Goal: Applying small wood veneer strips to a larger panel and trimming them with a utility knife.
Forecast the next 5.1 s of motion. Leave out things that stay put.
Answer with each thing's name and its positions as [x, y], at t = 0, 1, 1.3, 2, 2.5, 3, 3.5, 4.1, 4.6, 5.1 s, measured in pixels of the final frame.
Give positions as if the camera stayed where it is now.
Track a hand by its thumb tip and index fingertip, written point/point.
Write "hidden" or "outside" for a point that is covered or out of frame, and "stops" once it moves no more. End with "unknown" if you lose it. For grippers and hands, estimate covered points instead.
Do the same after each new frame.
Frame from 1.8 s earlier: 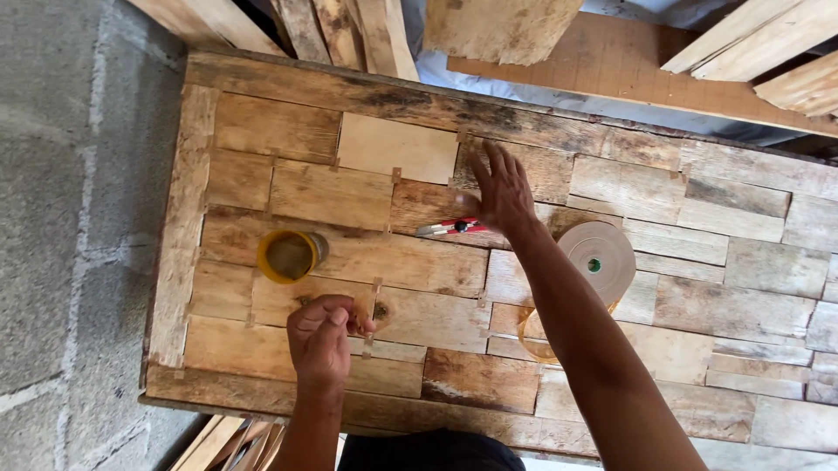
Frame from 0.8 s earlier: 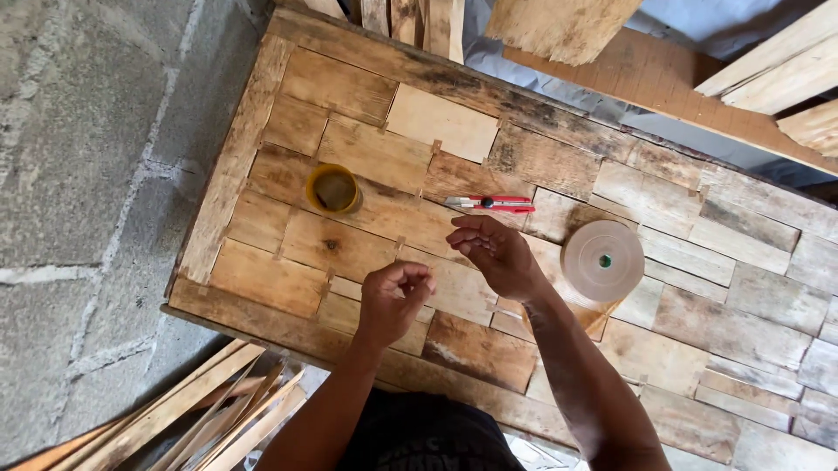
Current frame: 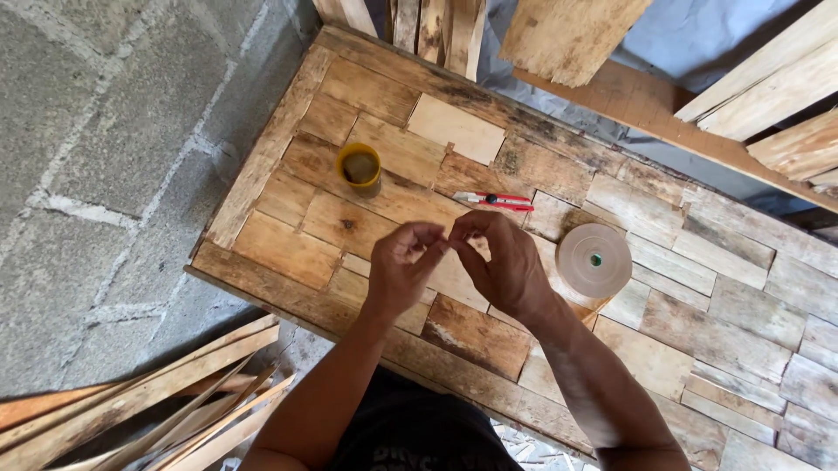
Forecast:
red utility knife: [495, 200] [495, 200] [495, 200] [495, 200] [495, 200] [495, 200] [495, 200] [495, 200] [495, 200] [475, 203]
short strip of brown veneer tape: [446, 239] [382, 84] [392, 108] [389, 96] [387, 99] [391, 87] [394, 87] [385, 101] [390, 112] [391, 106]
left hand: [445, 242]/[443, 233] [393, 76]/[388, 84] [406, 102]/[401, 107] [393, 86]/[388, 91] [395, 86]/[389, 90] [393, 78]/[388, 86] [390, 82]/[386, 89] [391, 87]/[387, 92] [396, 92]/[384, 89] [397, 88]/[392, 85]
right hand: [454, 241]/[468, 223] [391, 52]/[404, 38] [401, 65]/[409, 54] [405, 66]/[411, 58] [403, 71]/[409, 56] [389, 77]/[411, 58] [398, 74]/[410, 57] [401, 81]/[409, 61] [453, 165]/[463, 143] [466, 179]/[468, 171]

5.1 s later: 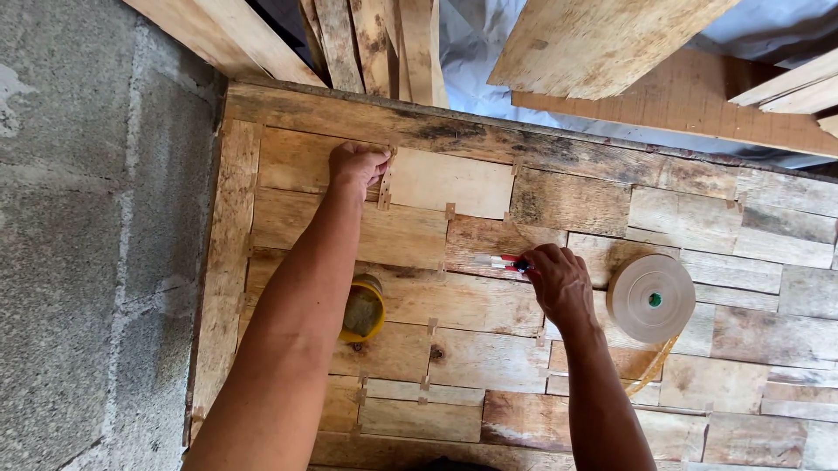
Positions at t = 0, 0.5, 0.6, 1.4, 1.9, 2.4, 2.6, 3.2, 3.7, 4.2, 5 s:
red utility knife: [519, 264] [445, 165] [437, 157] [428, 160] [476, 159] [483, 173] [483, 173] [478, 180] [528, 240] [610, 426] [641, 460]
short strip of brown veneer tape: [388, 179] [389, 180] [390, 180] [386, 178] [365, 163] [252, 248] [239, 324] [267, 419] outside outside outside
left hand: [389, 153]/[381, 152] [388, 156]/[375, 154] [388, 155]/[375, 153] [385, 150]/[369, 149] [352, 142]/[338, 147] [241, 250]/[222, 260] [230, 344]/[213, 355] [259, 434]/[239, 446] outside outside outside
right hand: [523, 271]/[523, 258] [449, 176]/[451, 168] [440, 171]/[441, 161] [431, 173]/[433, 166] [477, 174]/[486, 165] [388, 191]/[391, 143] [387, 196]/[383, 154] [449, 183]/[451, 153] [524, 243]/[530, 236] [610, 441]/[613, 425] outside

